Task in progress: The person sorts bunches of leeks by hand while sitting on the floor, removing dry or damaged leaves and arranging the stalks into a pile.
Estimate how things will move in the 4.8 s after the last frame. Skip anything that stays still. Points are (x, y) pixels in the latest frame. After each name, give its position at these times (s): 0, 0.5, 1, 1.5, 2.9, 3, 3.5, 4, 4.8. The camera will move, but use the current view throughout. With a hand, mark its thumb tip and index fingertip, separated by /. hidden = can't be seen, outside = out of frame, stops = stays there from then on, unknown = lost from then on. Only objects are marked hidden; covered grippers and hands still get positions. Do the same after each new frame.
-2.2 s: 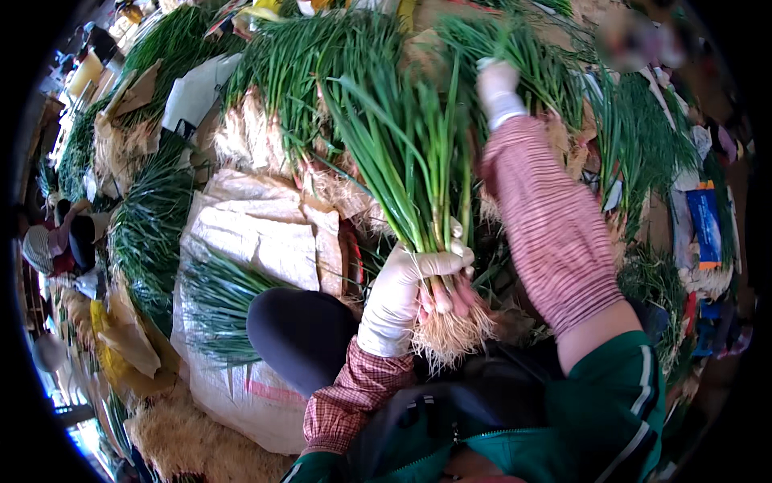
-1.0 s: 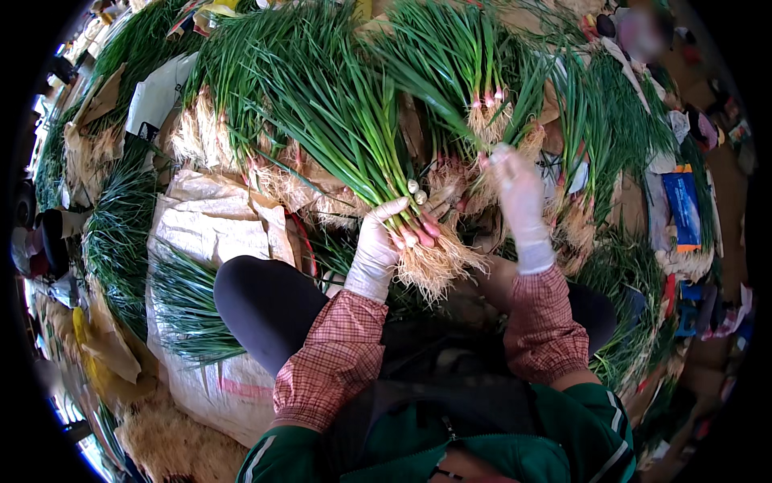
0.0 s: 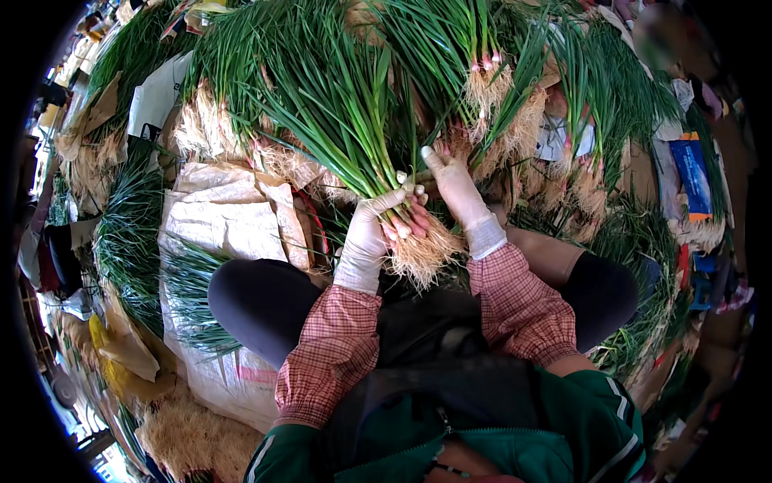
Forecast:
bunch of green leeks: (372, 163) (377, 146) (392, 154) (414, 158) (386, 161) (386, 163) (392, 154) (399, 148) (363, 151)
single leek stalk: (507, 111) (507, 111) (507, 111) (489, 134) (420, 141) (423, 142) (558, 97) hidden hidden
loose leek leaf: (415, 151) (712, 202) hidden hidden hidden hidden hidden hidden hidden
left hand: (403, 189)/(416, 186) (413, 185)/(417, 170) (430, 190)/(433, 181) (446, 200)/(447, 201) (411, 187)/(425, 194) (413, 190)/(425, 202) (432, 193)/(430, 184) (435, 197)/(431, 193) (400, 178)/(403, 174)
right hand: (420, 158)/(416, 164) (694, 233)/(703, 219) (542, 183)/(537, 181) (459, 180)/(454, 186) (433, 182)/(434, 178) (432, 176)/(432, 177) (553, 126)/(545, 122) (406, 85)/(422, 78) (424, 61)/(431, 62)

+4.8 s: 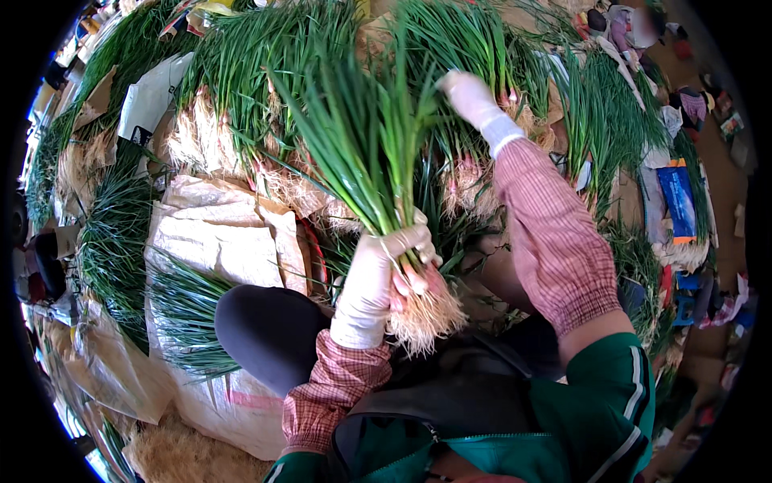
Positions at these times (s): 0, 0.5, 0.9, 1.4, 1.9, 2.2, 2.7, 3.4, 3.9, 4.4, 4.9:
bunch of green leeks: (381, 193) (383, 177) (405, 181) (396, 182) (388, 185) (391, 189) (396, 184) (396, 164) (407, 165) (404, 168) (409, 186)
single leek stalk: hidden (501, 78) (449, 174) (424, 175) (417, 171) hidden hidden hidden hidden hidden hidden
single leek stalk: hidden hidden hidden hidden hidden hidden hidden hidden (529, 80) (517, 79) (435, 177)
left hand: (421, 225)/(421, 219) (416, 198)/(426, 189) (432, 210)/(447, 213) (408, 215)/(416, 219) (397, 222)/(409, 220) (376, 225)/(395, 221) (418, 219)/(434, 227) (428, 196)/(437, 179) (430, 199)/(440, 188) (423, 202)/(437, 190) (423, 216)/(436, 220)
right hand: (434, 92)/(439, 92) (514, 136)/(518, 138) (468, 176)/(454, 181) (453, 175)/(444, 174) (430, 172)/(406, 186) (436, 182)/(422, 193) (458, 205)/(450, 202) (553, 110)/(557, 94) (548, 111)/(538, 110) (536, 109)/(524, 118) (465, 231)/(460, 231)

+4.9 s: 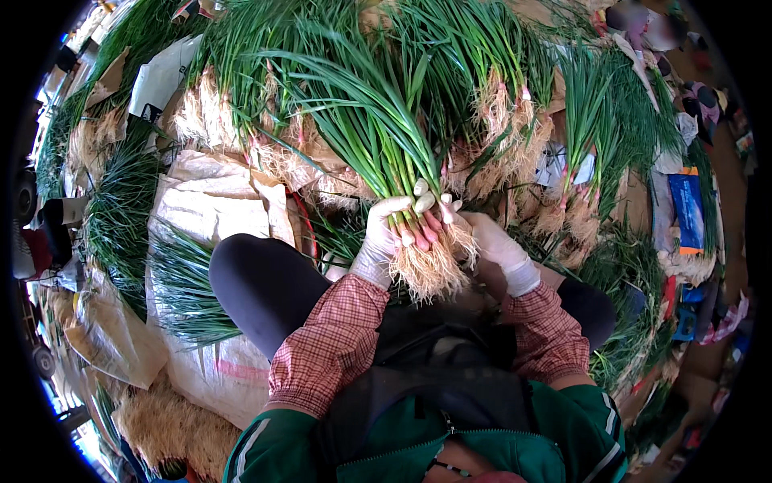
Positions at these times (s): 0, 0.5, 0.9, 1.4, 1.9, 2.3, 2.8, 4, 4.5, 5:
bunch of green leeks: (392, 163) (385, 168) (387, 170) (386, 164) (377, 167) (371, 166) (377, 165) stops
left hand: (404, 193)/(418, 198) (403, 194)/(420, 204) (416, 203)/(425, 216) (395, 195)/(405, 202) (390, 195)/(413, 179) (387, 193)/(407, 180) (390, 194)/(409, 187) (398, 194)/(419, 184) stops
right hand: (451, 213)/(448, 214) (449, 164)/(439, 166) (437, 160)/(431, 167) (436, 175)/(428, 178) (444, 228)/(443, 215) (452, 176)/(459, 179) (439, 175)/(443, 176) (469, 163)/(476, 163) (457, 177)/(462, 184) (455, 178)/(461, 184)

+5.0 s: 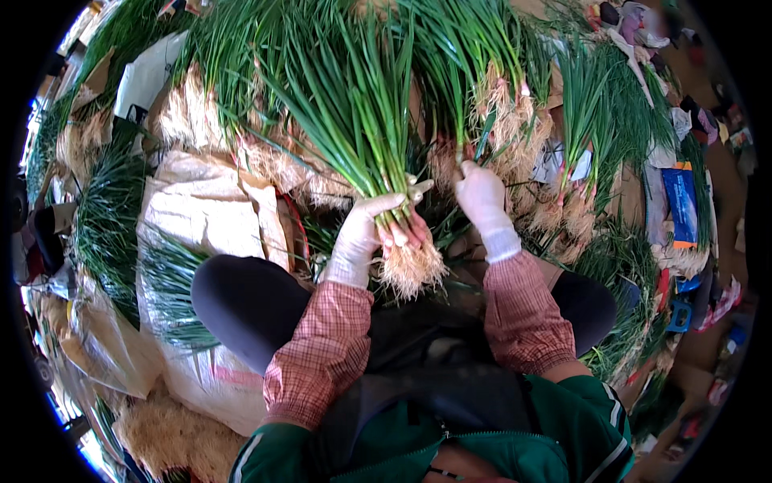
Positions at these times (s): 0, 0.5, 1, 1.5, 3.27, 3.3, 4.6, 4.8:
bunch of green leeks: (375, 163) (379, 167) (362, 173) (379, 171) (382, 167) (383, 167) (336, 169) (346, 163)
single leek stalk: (460, 115) (434, 141) (404, 144) hidden hidden hidden hidden hidden
left hand: (402, 193)/(416, 185) (399, 195)/(413, 190) (378, 197)/(397, 175) (389, 199)/(410, 207) (399, 203)/(416, 205) (399, 202)/(417, 203) (348, 202)/(377, 177) (358, 195)/(386, 183)
right hand: (453, 176)/(458, 181) (425, 166)/(415, 172) (446, 189)/(452, 193) (436, 202)/(442, 205) (434, 170)/(427, 177) (430, 167)/(419, 173) (406, 234)/(401, 225) (430, 274)/(426, 268)

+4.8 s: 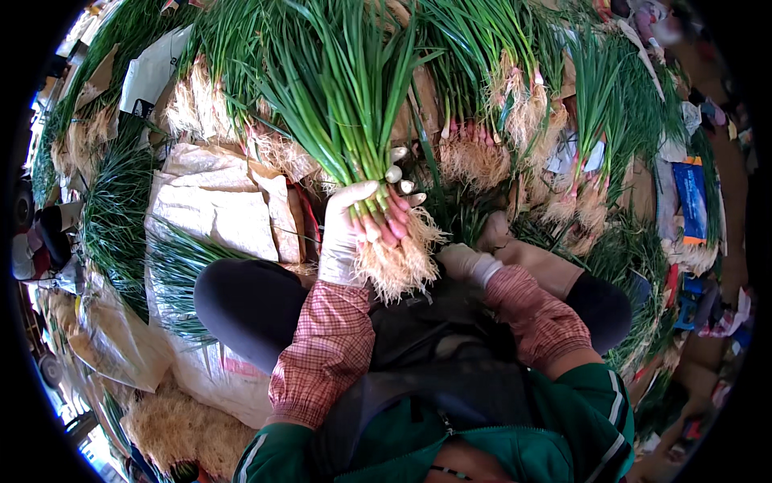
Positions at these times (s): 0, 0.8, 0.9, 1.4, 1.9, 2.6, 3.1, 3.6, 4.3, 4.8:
bunch of green leeks: (359, 151) (386, 156) (391, 155) (372, 151) (383, 154) (385, 145) (400, 144) (401, 139) (395, 131) (401, 139)
single leek stalk: hidden hidden hidden hidden hidden (522, 46) (444, 116) hidden hidden hidden
single leek stalk: hidden hidden hidden hidden hidden hidden hidden (516, 29) (509, 69) (473, 95)
left hand: (372, 183)/(400, 171) (396, 184)/(421, 181) (399, 183)/(424, 179) (383, 187)/(409, 174) (401, 185)/(419, 193) (384, 164)/(421, 150) (415, 165)/(441, 168) (396, 166)/(434, 151) (399, 165)/(439, 153) (408, 164)/(439, 153)
right hand: (443, 264)/(438, 259) (445, 171)/(445, 178) (438, 153)/(438, 158) (467, 162)/(461, 171) (429, 158)/(431, 153) (517, 92)/(520, 95) (458, 147)/(449, 151) (517, 60)/(520, 64) (508, 123)/(510, 126) (475, 123)/(462, 119)

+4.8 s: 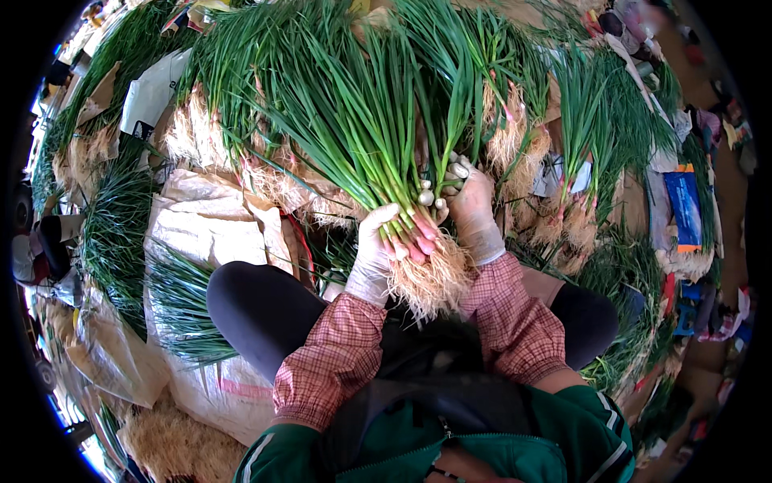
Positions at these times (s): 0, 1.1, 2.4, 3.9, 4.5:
bunch of green leeks: (384, 175) (390, 176) (389, 183) (340, 188) (386, 192)
single leek stalk: (455, 127) (436, 143) hidden hidden hidden
left hand: (390, 200)/(421, 187) (409, 210)/(431, 207) (401, 206)/(427, 202) (353, 227)/(384, 190) (410, 224)/(434, 224)
right hand: (457, 155)/(444, 151) (441, 177)/(431, 183) (435, 191)/(424, 191) (525, 163)/(520, 134) (455, 181)/(457, 181)

